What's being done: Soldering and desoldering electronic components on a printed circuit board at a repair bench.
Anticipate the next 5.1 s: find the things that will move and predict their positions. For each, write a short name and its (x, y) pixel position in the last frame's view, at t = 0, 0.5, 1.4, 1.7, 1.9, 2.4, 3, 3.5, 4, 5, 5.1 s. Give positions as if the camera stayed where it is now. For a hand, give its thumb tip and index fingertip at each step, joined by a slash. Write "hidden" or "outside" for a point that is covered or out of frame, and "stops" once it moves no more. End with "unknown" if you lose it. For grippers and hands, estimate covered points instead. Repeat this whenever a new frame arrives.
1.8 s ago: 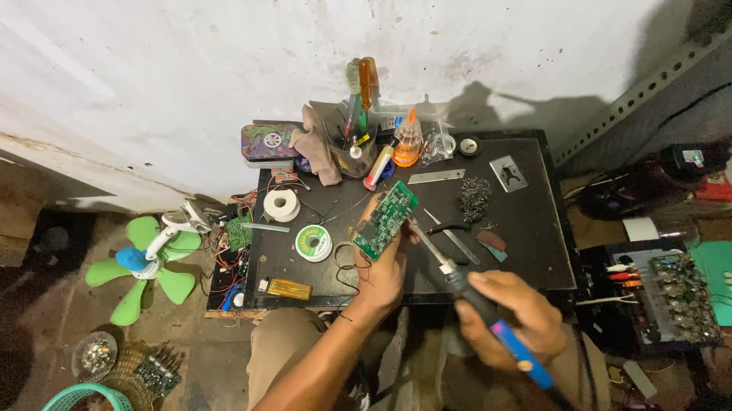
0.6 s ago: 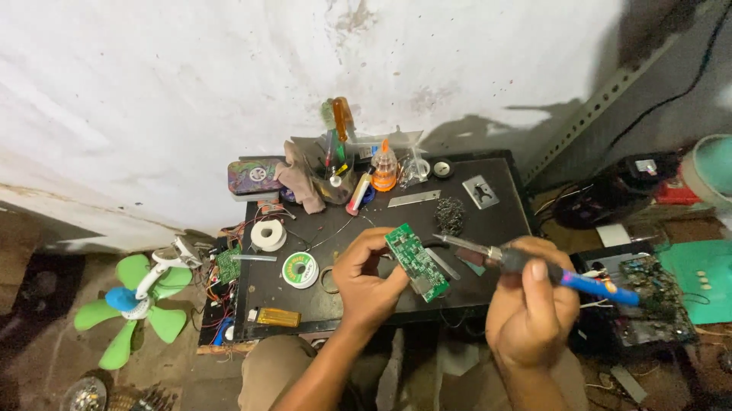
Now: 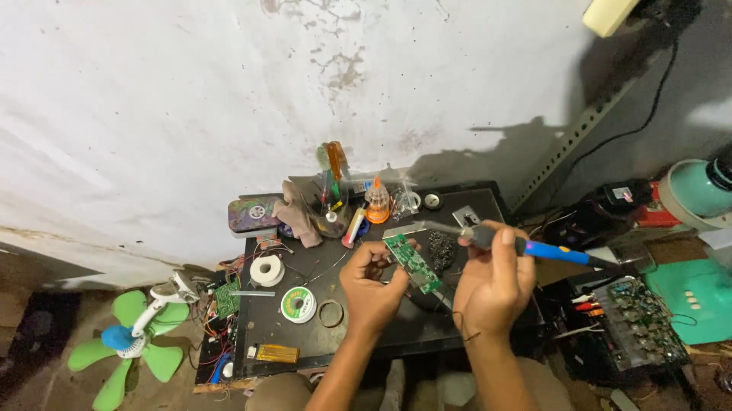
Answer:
green circuit board: (412, 264) (426, 269) (404, 270) (398, 274) (397, 275) (391, 268) (389, 267) (390, 269) (393, 271) stops
blue-handled soldering iron: (510, 242) (494, 245) (513, 263) (515, 271) (506, 272) (498, 268) (493, 268) (491, 265) (493, 272) stops
left hand: (408, 261)/(402, 255) (417, 265)/(417, 252) (397, 254)/(399, 241) (393, 260)/(394, 250) (401, 263)/(396, 251) (400, 260)/(397, 247) (397, 259)/(399, 247) (399, 258)/(399, 247) (390, 260)/(391, 247) (400, 258)/(400, 251) (400, 257)/(402, 253)
right hand: (508, 236)/(491, 232) (495, 240)/(477, 233) (505, 259)/(492, 255) (505, 270)/(495, 265) (492, 271)/(487, 266) (487, 266)/(479, 261) (480, 262)/(472, 259) (482, 259)/(471, 258) (477, 270)/(474, 264) (489, 266)/(478, 263) (489, 267)/(479, 264)

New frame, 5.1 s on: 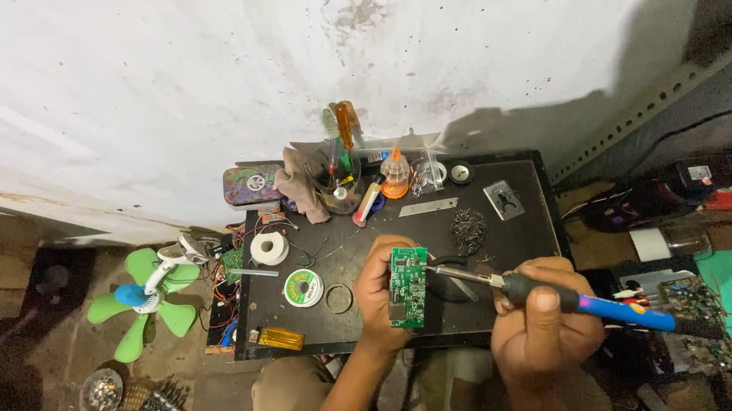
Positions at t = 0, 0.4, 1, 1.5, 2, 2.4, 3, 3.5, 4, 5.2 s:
green circuit board: (408, 288) (407, 290) (413, 293) (423, 294) (418, 290) (417, 288) (408, 279) stops
blue-handled soldering iron: (547, 293) (546, 294) (542, 275) (556, 264) (559, 264) (550, 265) (539, 274) stops
left hand: (419, 268)/(422, 260) (420, 271)/(422, 262) (426, 272)/(427, 264) (435, 275)/(440, 264) (435, 280)/(438, 262) (428, 274)/(433, 260) (416, 274)/(421, 254) (414, 275)/(419, 253) (414, 277)/(418, 253) (406, 272)/(416, 252)
right hand: (538, 294)/(521, 282) (540, 291)/(520, 283) (543, 267)/(521, 275) (553, 255)/(533, 270) (558, 252)/(536, 273) (548, 255)/(527, 267) (540, 268)/(519, 268) stops

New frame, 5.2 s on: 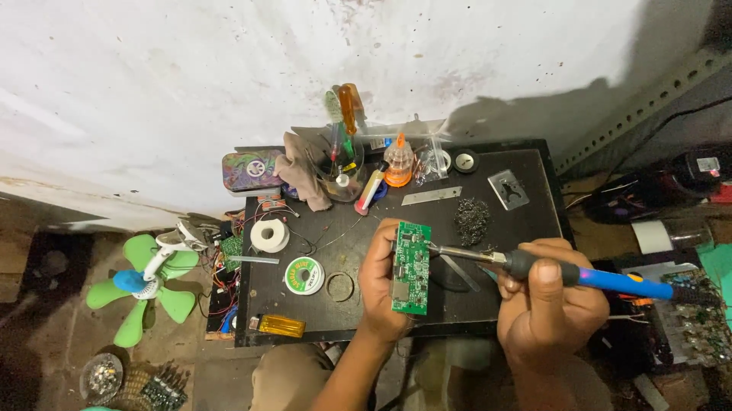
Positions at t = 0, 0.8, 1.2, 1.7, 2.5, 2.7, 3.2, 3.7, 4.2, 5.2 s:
green circuit board: (411, 268) (410, 267) (407, 269) (421, 268) (444, 245) (436, 244) (420, 248) (375, 241) (382, 247) (377, 247)
blue-handled soldering iron: (549, 269) (546, 270) (547, 272) (562, 271) (588, 231) (598, 213) (573, 231) (549, 285) (484, 318) (468, 317)
left hand: (410, 262)/(421, 242) (411, 261)/(420, 242) (417, 266)/(423, 244) (424, 260)/(434, 239) (437, 249)/(434, 237) (436, 247)/(436, 232) (429, 247)/(428, 238) (391, 255)/(403, 262) (394, 256)/(418, 261) (388, 253)/(406, 240)
right hand: (543, 262)/(520, 260) (537, 262)/(517, 260) (544, 267)/(522, 263) (561, 267)/(540, 269) (598, 221)/(572, 218) (608, 203)/(583, 199) (580, 218)/(557, 208) (526, 279)/(528, 260) (464, 324)/(483, 302) (449, 318)/(466, 300)

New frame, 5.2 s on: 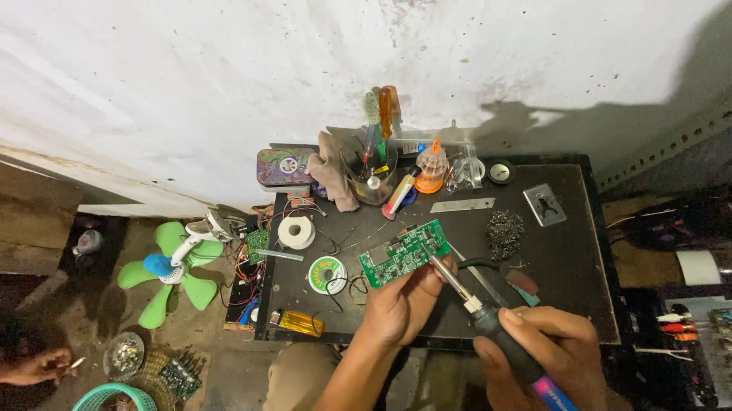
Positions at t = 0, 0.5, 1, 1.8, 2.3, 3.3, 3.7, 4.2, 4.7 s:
left hand: (416, 260)/(435, 248) (415, 264)/(441, 259) (414, 262)/(438, 259) (415, 263)/(439, 262) (412, 261)/(436, 257) (414, 263)/(437, 256) (418, 263)/(434, 270) (414, 263)/(439, 253) (412, 263)/(432, 266)
right hand: (483, 335)/(503, 318) (480, 337)/(500, 317) (472, 339)/(495, 315) (474, 340)/(496, 316) (473, 337)/(495, 315) (469, 336)/(491, 316) (468, 340)/(488, 319) (467, 336)/(489, 319) (471, 340)/(495, 316)

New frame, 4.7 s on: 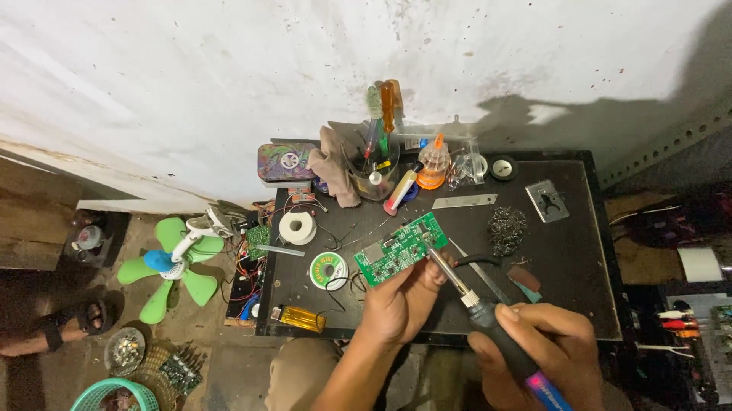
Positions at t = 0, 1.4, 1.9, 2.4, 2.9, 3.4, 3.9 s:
blue-handled soldering iron: (500, 333) (518, 328) (507, 329) stops
left hand: (415, 260)/(435, 262) (414, 261)/(430, 270) (409, 258)/(419, 222) (407, 264)/(420, 224) (406, 260)/(416, 221) (407, 258)/(420, 225) (407, 258)/(411, 219)
right hand: (475, 336)/(499, 313) (498, 334)/(514, 298) (486, 336)/(506, 301) (488, 335)/(507, 301) (488, 329)/(509, 303) (490, 334)/(512, 302) (487, 336)/(509, 301)

